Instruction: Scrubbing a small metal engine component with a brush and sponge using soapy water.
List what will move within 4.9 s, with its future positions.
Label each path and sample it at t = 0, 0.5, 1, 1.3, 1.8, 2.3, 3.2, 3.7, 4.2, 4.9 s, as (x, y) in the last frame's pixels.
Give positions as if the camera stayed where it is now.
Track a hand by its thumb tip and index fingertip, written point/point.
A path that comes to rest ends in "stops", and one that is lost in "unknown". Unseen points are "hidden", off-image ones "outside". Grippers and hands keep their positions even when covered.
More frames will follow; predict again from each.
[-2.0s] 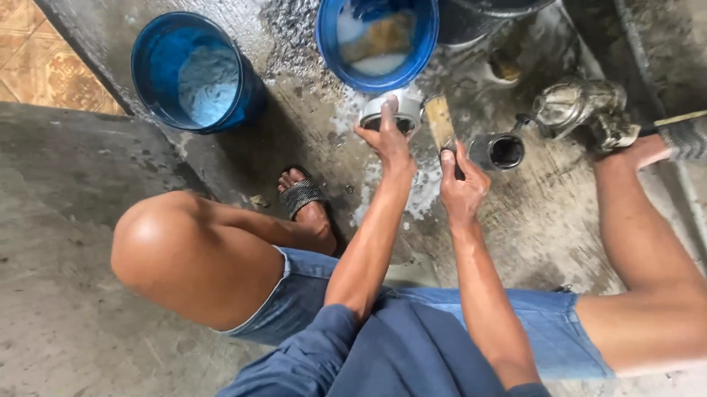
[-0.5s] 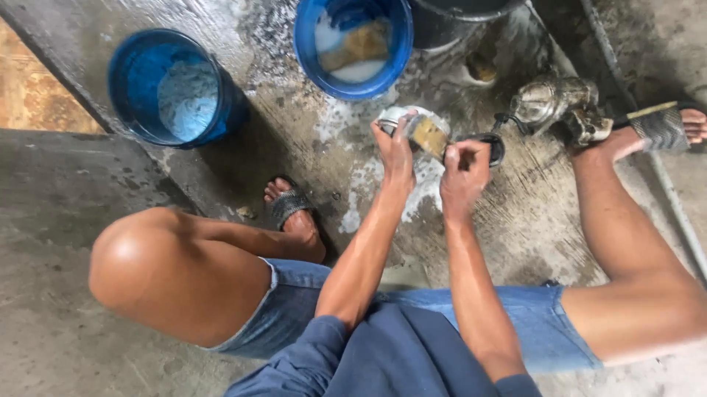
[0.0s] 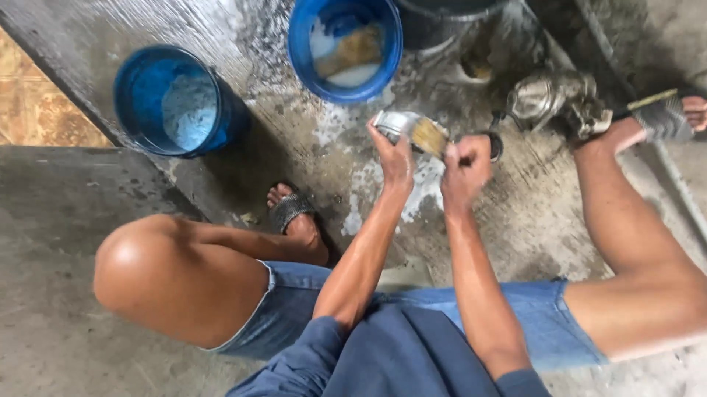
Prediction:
round silver metal motor end cap: (398, 127) (376, 119) (351, 116) (357, 108) (374, 119) (397, 122) (399, 127) (392, 118) (408, 121) (413, 128)
wooden-handled scrub brush: (439, 144) (442, 101) (358, 62) (385, 85) (433, 127) (432, 144) (435, 138) (433, 145) (443, 143) (435, 135)
left hand: (408, 126)/(382, 108) (338, 104)/(354, 98) (323, 114)/(335, 99) (326, 103)/(350, 88) (343, 103)/(363, 103) (369, 101)/(384, 105) (392, 102)/(379, 106) (360, 104)/(371, 94) (378, 103)/(394, 92) (415, 111)/(411, 100)
right hand: (451, 140)/(460, 155) (454, 124)/(445, 128) (383, 64)/(387, 61) (384, 69)/(389, 68) (458, 127)/(446, 146) (441, 140)/(444, 149) (437, 131)/(444, 143) (443, 143)/(444, 155) (452, 137)/(449, 142) (441, 131)/(451, 137)

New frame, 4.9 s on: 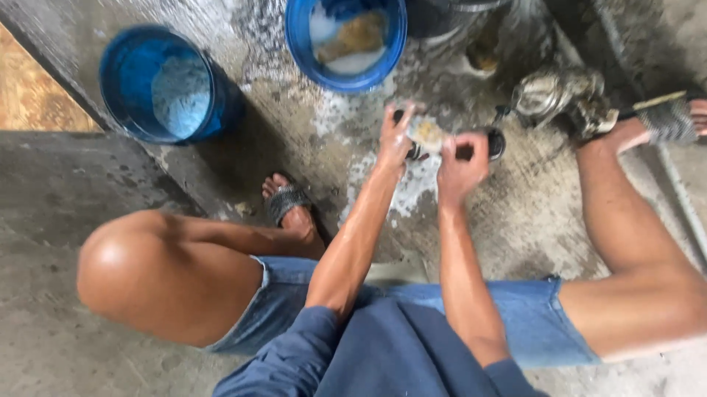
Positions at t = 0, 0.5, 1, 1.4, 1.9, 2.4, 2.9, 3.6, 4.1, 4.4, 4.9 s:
round silver metal motor end cap: (416, 132) (427, 141) (429, 146) (424, 141) (425, 140) (421, 139) (421, 139) (423, 130) (424, 128) (423, 131) (408, 107)
wooden-handled scrub brush: (439, 140) (451, 132) (453, 132) (466, 131) (469, 130) (467, 131) (464, 132) (470, 117) (477, 116) (444, 125) (508, 105)
left hand: (419, 115)/(415, 103) (420, 106)/(432, 112) (422, 108)/(433, 118) (427, 107)/(428, 120) (423, 106)/(426, 117) (422, 101)/(424, 111) (422, 99)/(422, 109) (421, 94)/(424, 103) (414, 96)/(423, 96) (420, 96)/(428, 96) (392, 80)/(406, 66)
right hand: (446, 136)/(455, 142) (450, 124)/(470, 125) (453, 122)/(471, 127) (471, 118)/(484, 124) (472, 117)/(487, 123) (470, 116)/(485, 121) (465, 112)/(481, 116) (475, 109)/(487, 116) (485, 105)/(499, 113) (446, 120)/(466, 115) (520, 105)/(520, 112)

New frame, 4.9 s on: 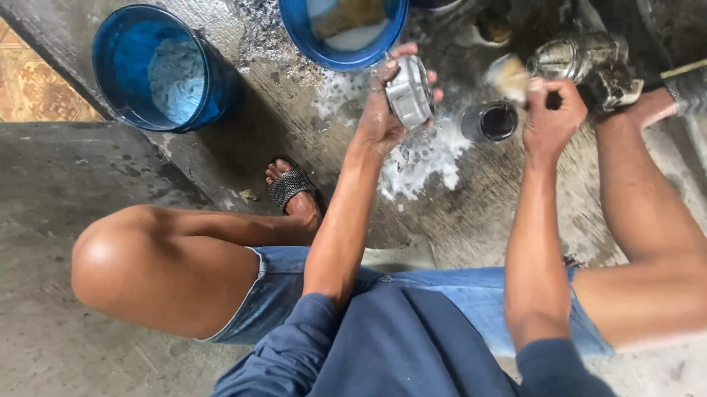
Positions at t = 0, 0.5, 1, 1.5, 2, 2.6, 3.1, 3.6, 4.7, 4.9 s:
round silver metal motor end cap: (410, 92) (407, 99) (410, 95) (431, 96) (410, 92) (427, 108) stops
wooden-handled scrub brush: (521, 85) (441, 127) (448, 123) (453, 110) (446, 119) (444, 129) (442, 128) (451, 119) (445, 125) (476, 96)
left hand: (392, 63)/(407, 47) (401, 73)/(412, 52) (380, 67)/(406, 53) (420, 68)/(433, 69) (392, 70)/(413, 81) (422, 79)/(418, 94) (415, 84)/(419, 101) (412, 88)/(424, 97) (416, 79)/(425, 101) (399, 83)/(418, 84)
right hand: (535, 85)/(535, 92) (456, 128)/(459, 136) (462, 126)/(457, 139) (465, 118)/(443, 130) (460, 119)/(470, 127) (450, 119)/(468, 125) (450, 121)/(465, 124) (465, 109)/(477, 118) (453, 111)/(473, 119) (493, 95)/(503, 105)

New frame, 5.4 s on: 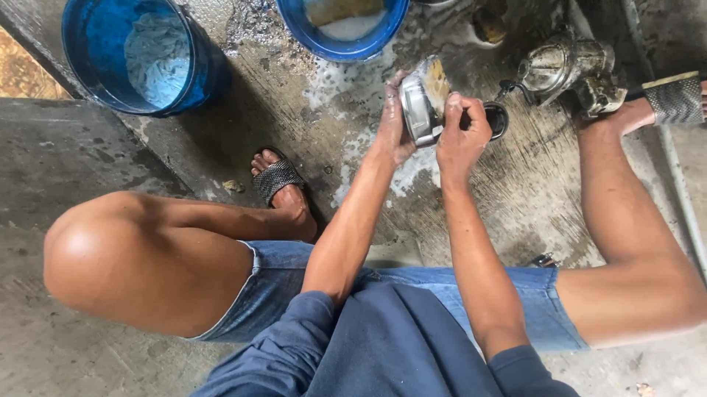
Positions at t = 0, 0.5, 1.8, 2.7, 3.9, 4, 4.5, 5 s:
round silver metal motor end cap: (419, 109) (410, 79) (340, 101) (362, 96) (381, 92) (380, 91) (377, 91) (394, 90)
wooden-handled scrub brush: (441, 93) (439, 114) (366, 26) (377, 21) (454, 167) (445, 157) (420, 147) (398, 157)
left hand: (385, 85)/(403, 71) (401, 67)/(402, 51) (311, 82)/(329, 81) (334, 86)/(347, 63) (362, 86)/(382, 46) (358, 85)/(381, 43) (348, 90)/(381, 42) (378, 92)/(405, 44)
right hand: (453, 101)/(448, 107) (448, 120)/(451, 127) (390, 61)/(389, 49) (398, 43)/(389, 36) (457, 181)/(455, 148) (448, 179)/(453, 148) (425, 166)/(428, 138) (409, 139)/(406, 110)

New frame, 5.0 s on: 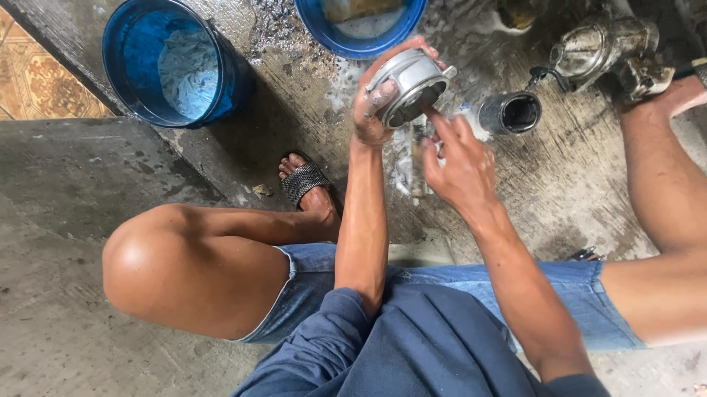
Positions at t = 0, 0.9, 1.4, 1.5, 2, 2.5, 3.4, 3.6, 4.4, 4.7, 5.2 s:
round silver metal motor end cap: (411, 88) (411, 83) (416, 81) (418, 82) (428, 87) (415, 86) (406, 83) (414, 83) (425, 84) (436, 97) (433, 85)
left hand: (394, 92)/(420, 39) (394, 85)/(420, 40) (404, 86)/(423, 40) (410, 88)/(430, 43) (427, 93)/(441, 51) (406, 83)/(422, 43) (394, 78)/(410, 34) (410, 81)/(424, 36) (384, 90)/(412, 38) (384, 69)/(426, 77) (423, 68)/(433, 59)
right hand: (430, 136)/(426, 106) (401, 139)/(403, 107) (391, 140)/(396, 105) (392, 141)/(399, 104) (406, 143)/(409, 114) (419, 138)/(415, 113) (443, 125)/(431, 105) (426, 132)/(412, 103) (443, 110)/(437, 96) (471, 88)/(463, 62) (466, 113)/(452, 90)

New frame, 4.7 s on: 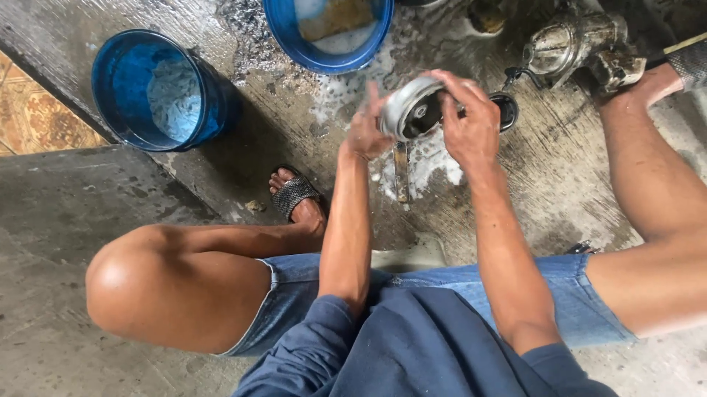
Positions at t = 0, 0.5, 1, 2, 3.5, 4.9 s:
round silver metal motor end cap: (414, 108) (411, 97) (411, 90) (405, 86) (383, 91) (384, 87)
left hand: (363, 86)/(406, 89) (398, 82)/(410, 72) (412, 85)/(417, 60) (397, 75)/(405, 56) (356, 95)/(389, 49) (356, 64)/(384, 60)
right hand: (445, 97)/(433, 74) (446, 121)/(431, 100) (437, 138)/(411, 104) (427, 115)/(412, 84) (431, 142)/(439, 146) (467, 113)/(474, 127)

